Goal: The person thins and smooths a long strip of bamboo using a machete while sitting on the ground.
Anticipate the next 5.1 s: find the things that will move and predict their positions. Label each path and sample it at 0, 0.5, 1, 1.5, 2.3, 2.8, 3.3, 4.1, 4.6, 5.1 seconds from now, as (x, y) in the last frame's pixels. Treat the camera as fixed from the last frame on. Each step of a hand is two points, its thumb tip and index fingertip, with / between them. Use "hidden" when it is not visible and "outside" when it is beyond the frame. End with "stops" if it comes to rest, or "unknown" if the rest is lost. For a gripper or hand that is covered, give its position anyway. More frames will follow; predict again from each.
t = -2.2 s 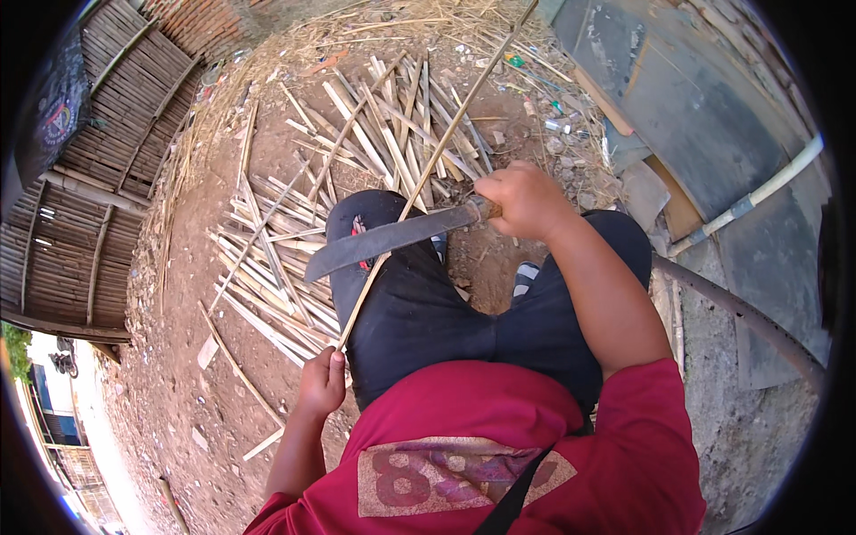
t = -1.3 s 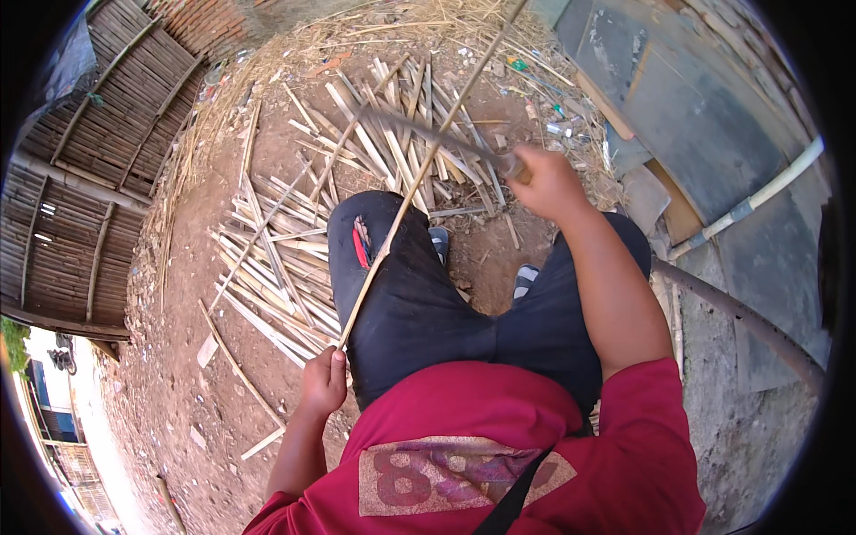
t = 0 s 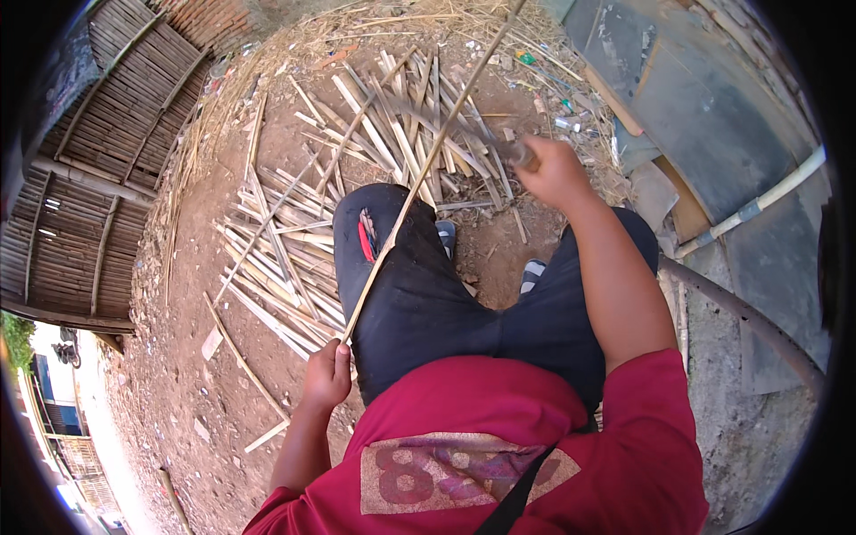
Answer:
machete with wooden handle: (452, 127) (470, 119) (456, 139) (457, 141) (455, 131) (469, 122) (479, 117) (422, 185) (417, 209) (415, 223)
right hand: (515, 170)/(516, 151) (516, 165)/(525, 155) (509, 176)/(512, 159) (509, 171)/(512, 160) (514, 177)/(513, 160) (515, 168)/(516, 151) (518, 162)/(524, 144) (506, 187)/(505, 171) (508, 194)/(504, 177) (500, 198)/(501, 186)

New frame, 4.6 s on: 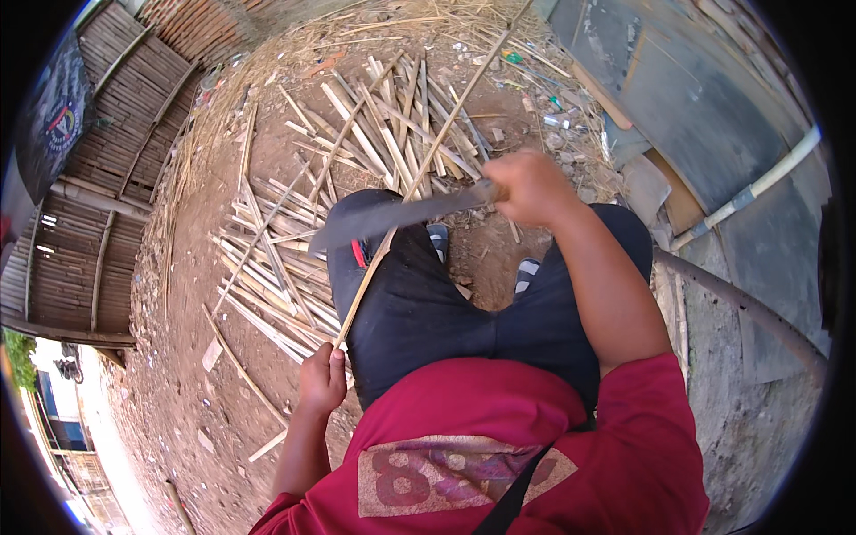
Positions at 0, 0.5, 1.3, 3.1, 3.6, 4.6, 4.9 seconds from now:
machete with wooden handle: (408, 213) (407, 227) (496, 64) (414, 164) (413, 182) (456, 103) (417, 170)
right hand: (499, 195)/(494, 178) (491, 198)/(491, 187) (522, 140)/(530, 127) (502, 183)/(504, 166) (500, 184)/(497, 169) (510, 164)/(513, 148) (505, 183)/(503, 170)

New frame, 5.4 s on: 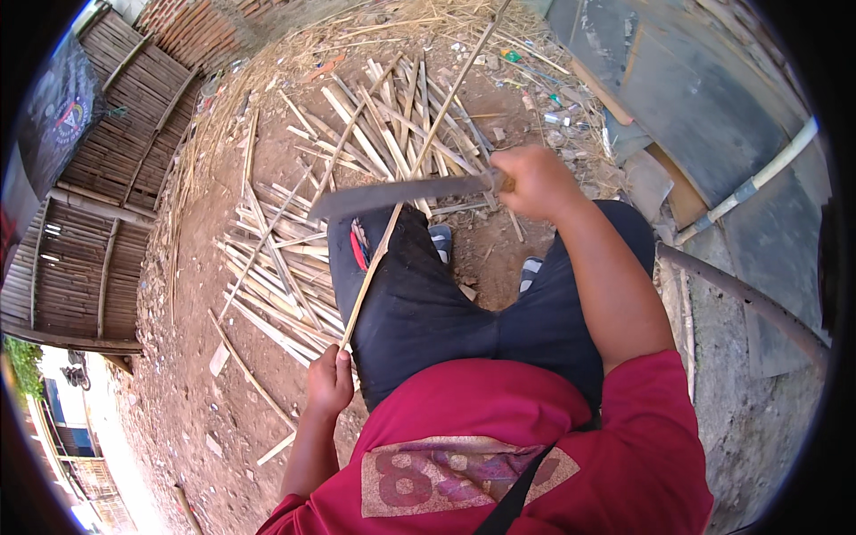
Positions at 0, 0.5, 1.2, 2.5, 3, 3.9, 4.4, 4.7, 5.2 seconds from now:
machete with wooden handle: (412, 190) (408, 204) (476, 93) (466, 134) (494, 112) (476, 157) (555, 103) (501, 129) (603, 50)
long bamboo strip: (413, 174) (412, 174) (416, 173) (437, 179) (438, 213) (434, 212) (434, 229) (436, 220) (348, 177)
left hand: (344, 348)/(343, 364) (346, 348)/(342, 365) (344, 348)/(342, 363) (338, 345)/(329, 358) (306, 373)/(297, 380) (304, 374)/(296, 376) (297, 377)/(290, 379) (297, 381)/(289, 383) (280, 348)/(278, 358)
right hand: (502, 185)/(501, 170) (498, 189)/(499, 176) (513, 152)/(518, 137) (515, 168)/(514, 152) (557, 163)/(553, 150) (560, 171)/(554, 150) (601, 153)/(601, 141) (587, 172)/(586, 153) (612, 133)/(620, 131)

